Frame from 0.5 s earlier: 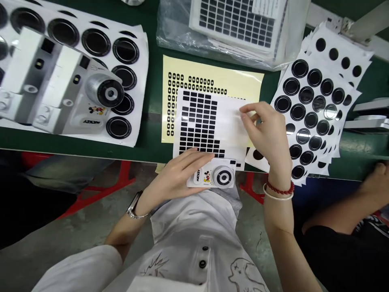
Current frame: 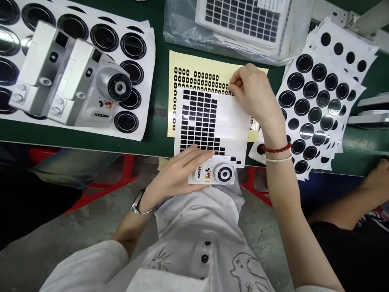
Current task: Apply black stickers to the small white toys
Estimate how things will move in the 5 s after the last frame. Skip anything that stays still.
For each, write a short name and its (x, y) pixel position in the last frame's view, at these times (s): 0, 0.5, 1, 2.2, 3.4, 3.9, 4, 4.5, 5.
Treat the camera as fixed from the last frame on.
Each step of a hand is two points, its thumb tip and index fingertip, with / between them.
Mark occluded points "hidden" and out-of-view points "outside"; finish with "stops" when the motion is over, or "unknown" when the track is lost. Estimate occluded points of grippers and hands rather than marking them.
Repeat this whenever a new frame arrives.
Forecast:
white Mickey toy camera: (213, 172) (219, 167) (218, 168) (218, 167) (222, 164) (235, 157) stops
small black oval sticker: (229, 87) (242, 141) (228, 153) (227, 152) (231, 151) (246, 145) stops
left hand: (213, 181)/(217, 152) (218, 176)/(222, 147) (219, 176)/(223, 147) (219, 175)/(223, 147) (217, 172)/(226, 144) (232, 169)/(243, 140) stops
right hand: (231, 86)/(230, 91) (243, 134)/(244, 142) (230, 150)/(232, 156) (226, 152)/(231, 155) (254, 144)/(251, 148) (288, 148)/(301, 147) (289, 147)/(299, 149) (292, 150)/(303, 146) (287, 148)/(303, 148)

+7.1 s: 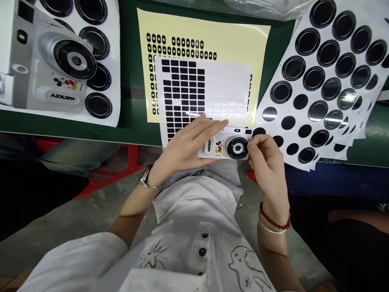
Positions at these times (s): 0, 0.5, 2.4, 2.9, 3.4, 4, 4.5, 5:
white Mickey toy camera: (225, 144) (225, 143) (241, 186) (229, 137) (229, 194) (192, 181) hidden outside
black ring sticker: (238, 148) (236, 147) (265, 200) (245, 141) (246, 200) (213, 182) hidden outside

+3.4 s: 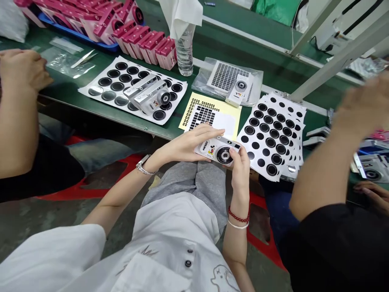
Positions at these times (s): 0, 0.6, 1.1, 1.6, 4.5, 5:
white Mickey toy camera: (218, 152) (201, 147) (71, 86) (122, 92) hidden (137, 81)
white Mickey toy camera: (239, 90) (239, 90) (238, 86) (241, 82) hidden hidden
black ring sticker: (226, 156) (210, 146) (63, 57) (122, 77) hidden (130, 82)
left hand: (213, 161)/(227, 131) (197, 150)/(202, 120) (97, 96)/(52, 64) (124, 96)/(114, 84) unknown

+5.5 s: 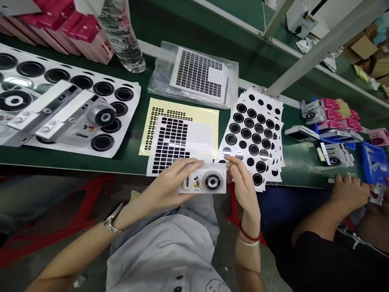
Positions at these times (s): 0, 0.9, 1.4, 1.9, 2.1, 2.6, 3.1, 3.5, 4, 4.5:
white Mickey toy camera: (204, 179) (189, 188) (190, 187) (190, 187) (190, 188) (191, 187) (192, 190) (191, 189) (187, 196) (188, 181)
small black rectangular sticker: hidden (187, 157) (209, 173) (207, 175) (207, 176) (207, 175) (209, 179) (209, 178) (204, 185) (205, 168)
left hand: (199, 188)/(204, 162) (186, 194)/(193, 172) (187, 193)/(194, 171) (187, 195)/(195, 171) (186, 194)/(195, 172) (185, 193)/(194, 171) (185, 197)/(195, 174) (186, 196)/(194, 174) (179, 203)/(191, 181) (186, 190)/(189, 165)
right hand: (231, 165)/(223, 159) (186, 154)/(190, 157) (211, 173)/(216, 182) (209, 173)/(213, 181) (209, 175)/(212, 181) (206, 174)/(208, 175) (206, 161)/(206, 163) (202, 142)/(198, 141) (189, 119)/(188, 123) (191, 119)/(193, 121)

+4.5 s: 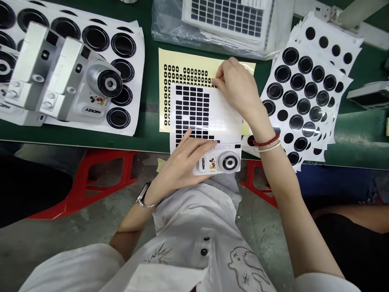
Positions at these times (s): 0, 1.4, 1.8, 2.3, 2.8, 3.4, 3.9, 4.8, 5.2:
white Mickey toy camera: (218, 161) (220, 147) (220, 150) stops
white sheet of black rectangular stickers: (207, 120) (206, 117) (208, 117) (210, 115) (215, 117) stops
small black oval sticker: (213, 82) (230, 129) (223, 134) (225, 137) (223, 138) (225, 137) (228, 140) stops
left hand: (215, 169)/(219, 143) (220, 155)/(218, 131) (220, 159)/(219, 134) (215, 158)/(221, 136) (216, 159)/(223, 134) (216, 159)/(222, 134) (215, 163)/(223, 137) (217, 164)/(224, 136) (216, 160)/(223, 135)
right hand: (215, 79)/(218, 83) (231, 125)/(231, 130) (227, 134)/(223, 140) (229, 137)/(228, 143) (224, 139)/(224, 140) (228, 139)/(222, 138) (228, 143)/(227, 143) unknown

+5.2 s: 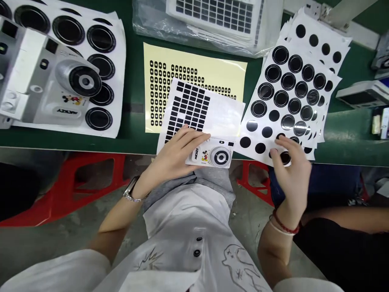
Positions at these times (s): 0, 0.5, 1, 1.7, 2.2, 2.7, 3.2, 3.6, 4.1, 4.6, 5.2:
white Mickey toy camera: (210, 153) (215, 149) (218, 149) (221, 149) (217, 151) stops
black ring sticker: (281, 140) (281, 140) (299, 140) (266, 154) (230, 152) (227, 151) (227, 151) (226, 151) (227, 151) (228, 147) (228, 145)
small black rectangular sticker: (230, 144) (234, 138) (236, 137) (241, 137) (235, 137) (235, 137) (235, 137) (235, 137) (235, 137) hidden hidden
small black oval sticker: (221, 142) (225, 137) (227, 136) (231, 137) (226, 137) stops
left hand: (207, 162)/(213, 136) (212, 160)/(218, 131) (212, 156)/(220, 129) (216, 160)/(219, 131) (215, 160)/(217, 132) (214, 159)/(217, 132) stops
right hand: (276, 149)/(273, 142) (280, 143)/(282, 137) (287, 140)/(300, 140) (260, 158)/(277, 149) (226, 160)/(237, 148) (224, 160)/(235, 149) (225, 160)/(236, 148) (224, 159)/(235, 148) (225, 159)/(237, 154) (222, 147)/(226, 141) (236, 143)/(232, 137)

